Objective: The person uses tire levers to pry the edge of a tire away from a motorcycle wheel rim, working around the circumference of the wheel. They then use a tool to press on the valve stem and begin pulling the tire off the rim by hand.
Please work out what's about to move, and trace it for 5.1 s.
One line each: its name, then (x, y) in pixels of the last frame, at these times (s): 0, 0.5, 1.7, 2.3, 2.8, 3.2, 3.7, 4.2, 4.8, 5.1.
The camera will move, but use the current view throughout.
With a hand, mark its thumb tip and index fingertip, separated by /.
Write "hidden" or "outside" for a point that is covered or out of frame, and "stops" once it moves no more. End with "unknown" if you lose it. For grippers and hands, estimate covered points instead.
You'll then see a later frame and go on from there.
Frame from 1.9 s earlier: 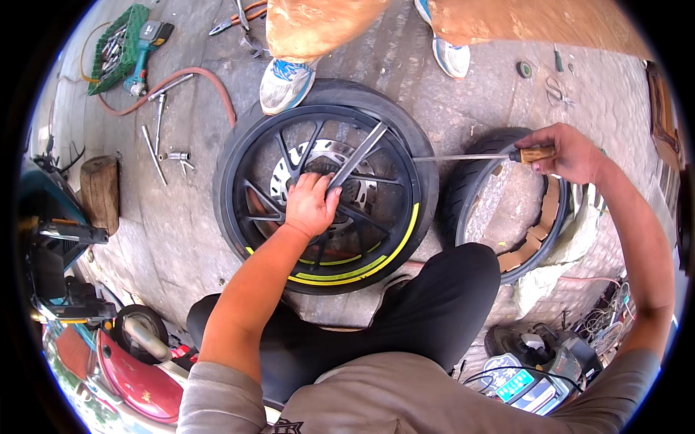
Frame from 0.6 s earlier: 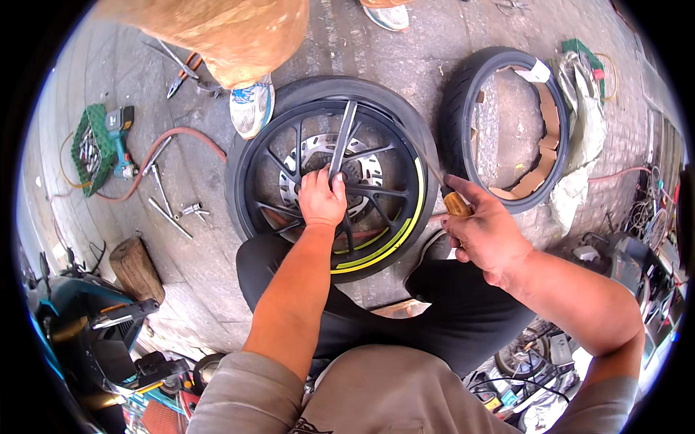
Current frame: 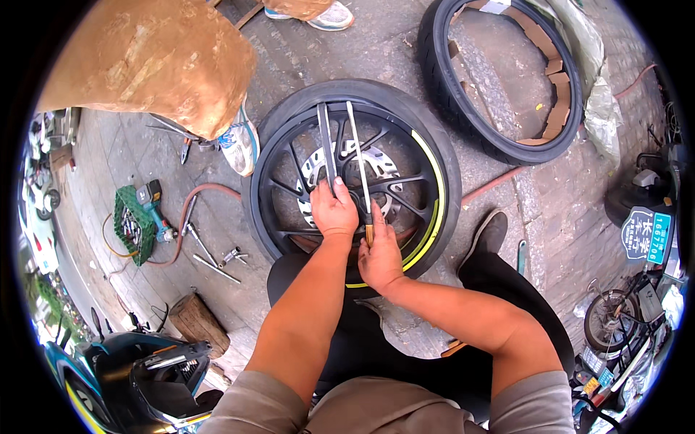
long screwdriver with amber handle: (363, 179) (436, 222) (468, 123) (452, 68) (438, 69) (440, 70) (425, 143) (409, 173) (418, 175) (454, 175)
flat steel tire lever: (328, 154) (306, 139) (308, 158) (319, 161) (329, 163) (329, 164) (329, 166) (330, 160) (330, 154) (326, 152)
left hand: (339, 180)/(332, 181) (322, 159)/(313, 164) (322, 171)/(312, 182) (333, 173)/(326, 185) (339, 174)/(332, 186) (339, 176)/(333, 188) (340, 177)/(334, 189) (339, 171)/(333, 183) (340, 168)/(332, 176) (338, 169)/(332, 175)
right hand: (363, 242)/(379, 200) (426, 284)/(427, 254) (521, 151)/(511, 130) (492, 47)/(475, 45) (477, 63)/(467, 56) (486, 61)/(464, 67) (441, 195)/(440, 167) (422, 242)/(427, 189) (428, 237)/(430, 204) (501, 212)/(479, 188)

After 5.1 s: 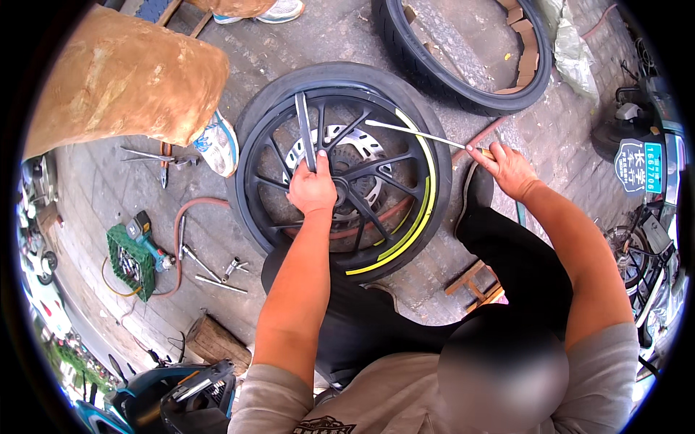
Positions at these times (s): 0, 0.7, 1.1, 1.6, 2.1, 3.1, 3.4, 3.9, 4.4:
long screwdriver with amber handle: (440, 139) (479, 94) (471, 81) (465, 76) (428, 141) (461, 160) (491, 150) (494, 144) (455, 182)
flat steel tire lever: (306, 138) (300, 147) (301, 151) (304, 151) (311, 146) (299, 137) (294, 140) (291, 144) (305, 141)
right hand: (494, 168)/(467, 147) (525, 87)/(510, 85) (512, 77)/(505, 78) (510, 77)/(478, 76) (443, 201)/(443, 156) (507, 197)/(496, 168) (540, 173)/(526, 157) (531, 152)/(520, 139) (465, 231)/(453, 214)

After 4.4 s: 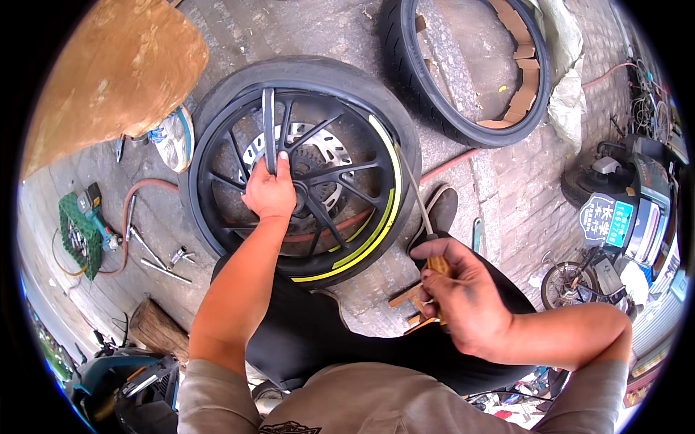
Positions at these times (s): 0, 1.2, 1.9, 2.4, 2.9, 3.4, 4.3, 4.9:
long screwdriver with amber handle: (426, 222) (466, 224) (475, 208) (452, 238) (377, 265) (419, 228) (453, 260) (322, 233)
flat steel tire lever: (269, 136) (262, 130) (264, 133) (269, 133) (267, 128) (264, 125) (252, 129) (266, 125)
left hand: (283, 153)/(271, 157) (277, 149)/(268, 153) (276, 153)/(267, 160) (282, 150)/(272, 157) (282, 146)/(272, 155) (277, 143)/(265, 148) (271, 146)/(258, 151) (281, 144)/(266, 153)
right hand: (426, 274)/(417, 255) (504, 253)/(495, 236) (508, 229)/(496, 214) (464, 267)/(445, 242) (348, 293)/(344, 286) (427, 282)/(415, 261) (474, 288)/(466, 268) (291, 253)/(288, 240)

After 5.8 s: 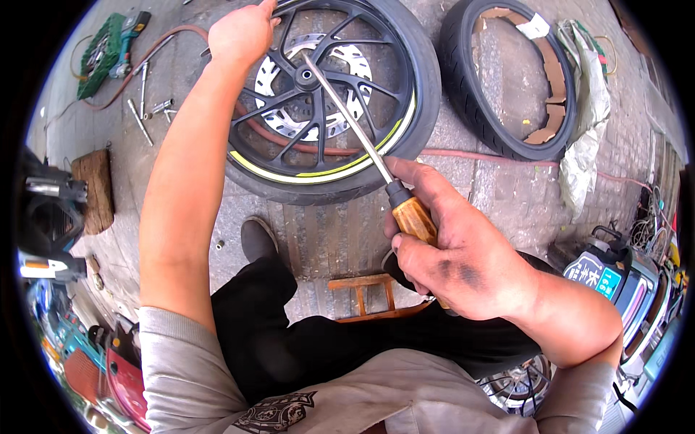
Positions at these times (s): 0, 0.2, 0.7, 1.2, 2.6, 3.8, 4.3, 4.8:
long screwdriver with amber handle: (386, 176) (398, 208) (511, 225) (432, 156) (451, 196) (463, 135) (447, 210) (428, 191)
flat steel tire lever: (278, 11) (224, 50) (229, 166) (241, 228) hidden (221, 248) stops
left hand: (276, 22)/(264, 13) (218, 68)/(203, 63) (215, 235)/(211, 235) (238, 209)/(233, 207) (332, 175)/(314, 158) (321, 180)/(303, 164) (332, 174)/(314, 157) (332, 176)/(313, 162)
right hand: (399, 249)/(387, 184) (423, 289)/(406, 205) (496, 289)/(485, 199) (471, 232)/(459, 165) (480, 242)/(476, 210) (530, 134)/(512, 101) (483, 258)/(472, 233) (455, 215)/(450, 191)

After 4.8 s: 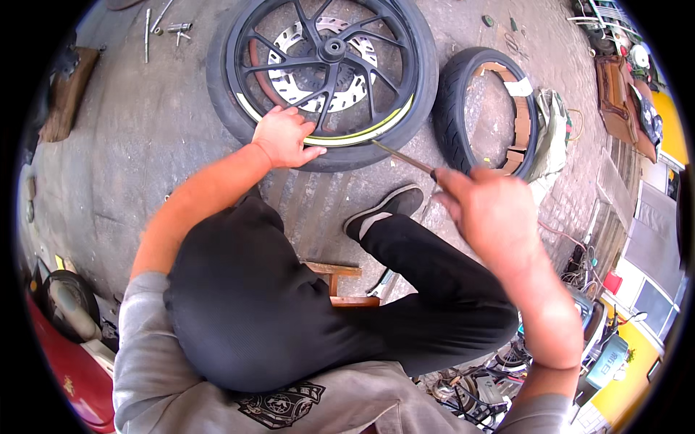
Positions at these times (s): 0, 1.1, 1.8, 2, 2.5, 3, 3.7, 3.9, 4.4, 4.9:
long screwdriver with amber handle: (429, 171) (401, 212) (401, 82) (427, 107) (381, 215) (375, 149) (355, 186) (351, 214) (370, 212) (402, 83)
motorcycle wheel with yellow stripe and tire: (324, 62) (320, 62) (308, 56) (290, 55) (311, 63) (290, 61) (280, 65) (299, 63) (298, 61) (279, 52)
left hand: (320, 152)/(304, 134) (336, 151)/(322, 137) (336, 153)/(332, 137) (296, 135)/(294, 112) (300, 152)/(297, 130) (309, 151)/(300, 137) (217, 96)/(196, 104) (225, 107)/(208, 120) (274, 143)/(263, 156) (251, 141)/(260, 141)
right hand: (448, 195)/(448, 175) (424, 268)/(418, 238) (412, 29)/(429, 24) (453, 54)/(463, 55) (421, 267)/(409, 238) (399, 144)/(421, 138) (409, 204)/(412, 189) (399, 271)/(390, 236) (387, 276)/(388, 235) (423, 24)/(437, 23)

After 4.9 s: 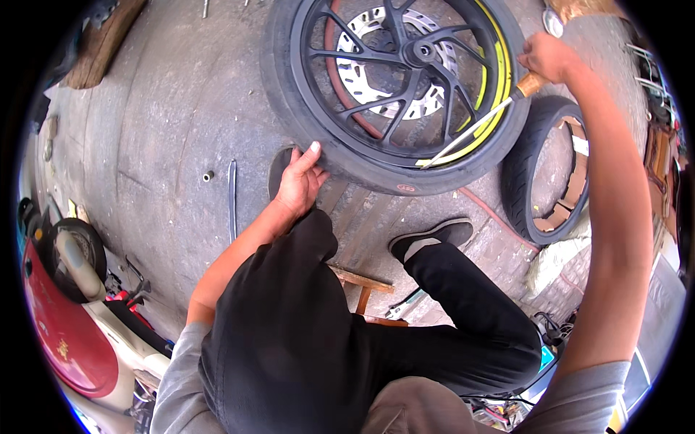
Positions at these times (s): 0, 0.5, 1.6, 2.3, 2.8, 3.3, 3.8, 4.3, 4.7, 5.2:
long screwdriver with amber handle: (486, 117) (488, 208) (439, 224) (429, 234) (460, 174) (396, 221) (402, 248) (431, 228) (455, 147) (445, 183)
motorcycle wheel with yellow stripe and tire: (400, 65) (397, 66) (395, 65) (394, 64) (388, 69) (402, 70) stops
left hand: (317, 141)/(323, 138) (308, 132)/(318, 133) (309, 131)/(320, 130) (316, 135)/(316, 134) (274, 122)/(308, 122) (310, 129)/(322, 133) (330, 150)/(320, 143) (327, 150)/(322, 141) (290, 146)/(326, 136) (276, 130)/(314, 119)
right hand: (525, 64)/(538, 67) (548, 220)/(543, 231) (462, 284)/(467, 260) (461, 264)/(471, 242) (515, 164)/(514, 172) (433, 266)/(425, 260) (416, 316)/(422, 284) (458, 273)/(469, 239) (495, 149)/(513, 147) (479, 204)/(497, 214)

